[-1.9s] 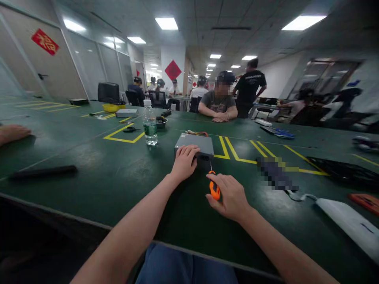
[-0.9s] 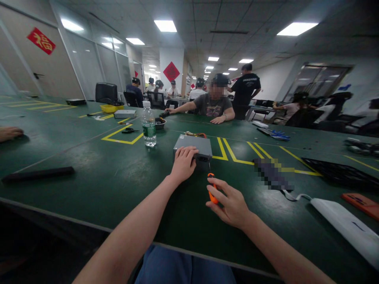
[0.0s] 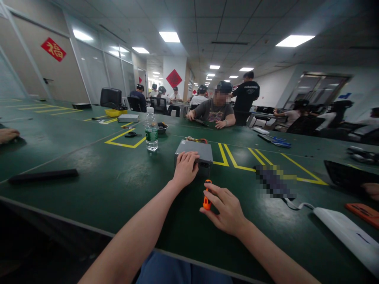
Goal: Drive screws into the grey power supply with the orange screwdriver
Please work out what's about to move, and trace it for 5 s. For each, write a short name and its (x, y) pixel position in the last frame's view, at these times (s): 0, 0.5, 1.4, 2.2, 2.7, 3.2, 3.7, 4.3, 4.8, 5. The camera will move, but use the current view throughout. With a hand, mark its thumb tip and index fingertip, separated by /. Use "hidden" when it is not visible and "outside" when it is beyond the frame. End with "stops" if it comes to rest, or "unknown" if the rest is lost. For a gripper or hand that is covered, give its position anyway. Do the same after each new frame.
left hand: (196, 165)/(200, 159) (197, 164)/(200, 158) (194, 167)/(201, 158) (194, 167)/(200, 158) (194, 166)/(200, 158) (196, 166)/(200, 158) (208, 168)/(201, 158) (207, 166)/(200, 156) (198, 168)/(201, 158) (195, 168)/(200, 158)

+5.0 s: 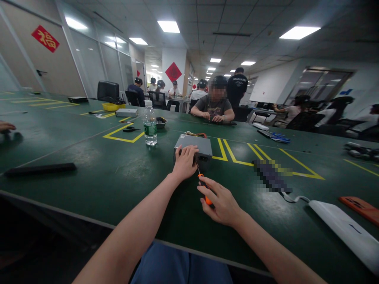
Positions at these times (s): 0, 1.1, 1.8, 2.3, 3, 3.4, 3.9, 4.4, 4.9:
orange and black screwdriver: (203, 182) (203, 178) (203, 175) (203, 174) (203, 180) stops
right hand: (204, 200)/(198, 190) (201, 195)/(201, 188) (207, 188)/(201, 177) (207, 185)/(202, 177) (200, 179)/(199, 181) (197, 174)/(199, 181) stops

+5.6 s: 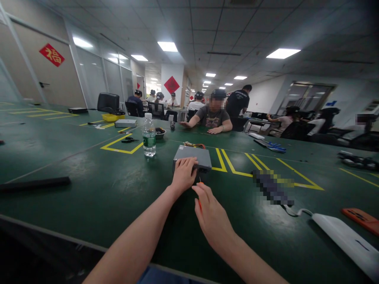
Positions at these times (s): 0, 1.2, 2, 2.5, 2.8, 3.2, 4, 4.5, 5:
right hand: (201, 201)/(193, 189) (209, 204)/(205, 199) (187, 213)/(189, 198) (192, 213)/(187, 200) (195, 211)/(196, 199) (192, 211)/(191, 197) (192, 211)/(192, 203) (194, 212)/(189, 197) (201, 201)/(200, 198)

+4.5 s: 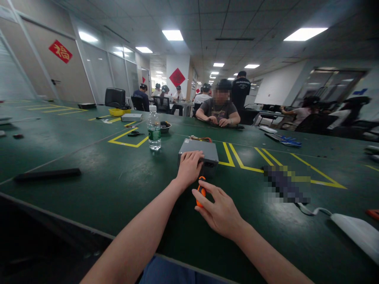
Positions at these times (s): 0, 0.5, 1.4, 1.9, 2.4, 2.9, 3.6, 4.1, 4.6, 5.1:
orange and black screwdriver: (201, 185) (211, 185) (205, 184) (206, 186) (210, 183) (211, 183) (215, 183) (234, 186) (233, 183) (227, 184)
right hand: (199, 206)/(194, 191) (207, 195)/(206, 192) (203, 198)/(199, 188) (204, 200)/(200, 191) (206, 193)/(210, 189) (210, 190)/(209, 189) (212, 189)/(214, 184) (233, 185)/(234, 188) (232, 185)/(232, 184) (227, 188)/(228, 185)

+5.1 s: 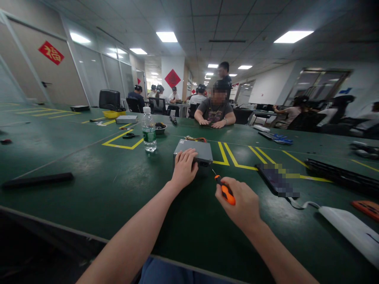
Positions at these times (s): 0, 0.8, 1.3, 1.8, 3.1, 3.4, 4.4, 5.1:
orange and black screwdriver: (220, 183) (223, 182) (217, 183) (213, 185) (215, 183) (212, 183) (212, 186) (213, 182)
left hand: (195, 163)/(198, 155) (184, 154)/(179, 149) (184, 154)/(179, 149) (184, 154)/(179, 149) (183, 154)/(179, 150) (184, 154)/(179, 149) (184, 154)/(179, 149) (188, 158)/(194, 156)
right hand: (219, 186)/(221, 183) (226, 190)/(225, 192) (222, 195)/(213, 186) (214, 197)/(210, 192) (218, 194)/(209, 189) (212, 196)/(206, 189) (211, 198)/(205, 192) (215, 195)/(210, 187)

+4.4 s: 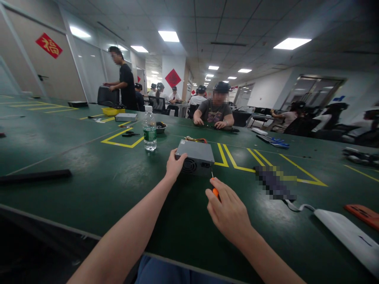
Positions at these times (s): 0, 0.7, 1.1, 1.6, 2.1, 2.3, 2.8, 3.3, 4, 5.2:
orange and black screwdriver: (214, 187) (214, 183) (219, 181) (209, 181) (211, 180) (209, 180) (202, 185) (199, 185) (202, 183) (202, 184)
left hand: (185, 154)/(180, 149) (189, 158)/(195, 156) (195, 162)/(197, 157) stops
right hand: (213, 199)/(206, 192) (216, 195)/(211, 187) (218, 192)/(219, 186) (210, 193)/(209, 188) (212, 190)/(212, 185) (210, 192)/(205, 188) (202, 199)/(195, 192) (197, 205)/(190, 193) (201, 203)/(195, 190) (199, 204)/(199, 197)

